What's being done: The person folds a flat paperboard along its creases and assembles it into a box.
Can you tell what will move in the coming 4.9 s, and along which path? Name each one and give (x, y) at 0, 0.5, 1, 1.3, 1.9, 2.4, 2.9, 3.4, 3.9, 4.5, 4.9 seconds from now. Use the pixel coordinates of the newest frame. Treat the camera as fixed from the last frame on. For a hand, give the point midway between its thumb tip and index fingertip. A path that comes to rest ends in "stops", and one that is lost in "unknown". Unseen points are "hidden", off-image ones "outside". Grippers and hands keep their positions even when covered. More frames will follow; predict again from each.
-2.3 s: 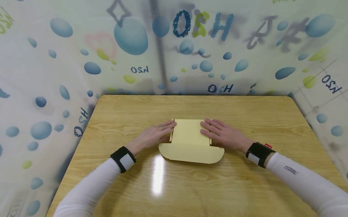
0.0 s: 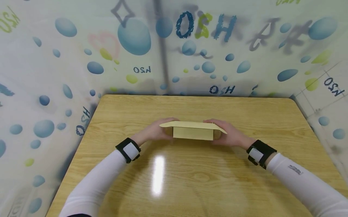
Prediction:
left hand: (182, 131) (182, 127) (181, 127) (182, 128) (183, 128) (183, 127) (182, 127) (182, 127) (183, 127) (183, 128) (181, 124)
right hand: (211, 133) (215, 129) (214, 126) (221, 120) (227, 111) (224, 117) (224, 121) (221, 119) (220, 117) stops

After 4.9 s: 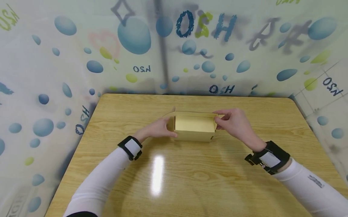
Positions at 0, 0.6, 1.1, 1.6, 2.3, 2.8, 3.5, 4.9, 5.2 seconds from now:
left hand: (181, 123) (172, 108) (174, 114) (177, 115) (179, 114) (178, 113) (178, 113) (177, 116) (179, 108)
right hand: (219, 116) (218, 117) (218, 117) (218, 116) (217, 116) (216, 115) (215, 114) (205, 122) (204, 121)

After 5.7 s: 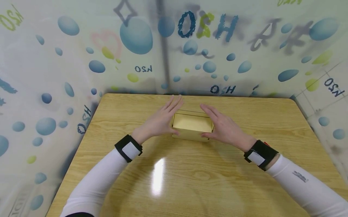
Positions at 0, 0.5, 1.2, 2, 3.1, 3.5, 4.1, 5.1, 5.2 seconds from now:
left hand: (186, 117) (186, 122) (186, 124) (186, 127) (186, 127) (186, 125) (185, 122) (185, 126) (185, 128)
right hand: (205, 121) (205, 126) (205, 127) (205, 129) (208, 124) (209, 126) (209, 126) (209, 128) (208, 130)

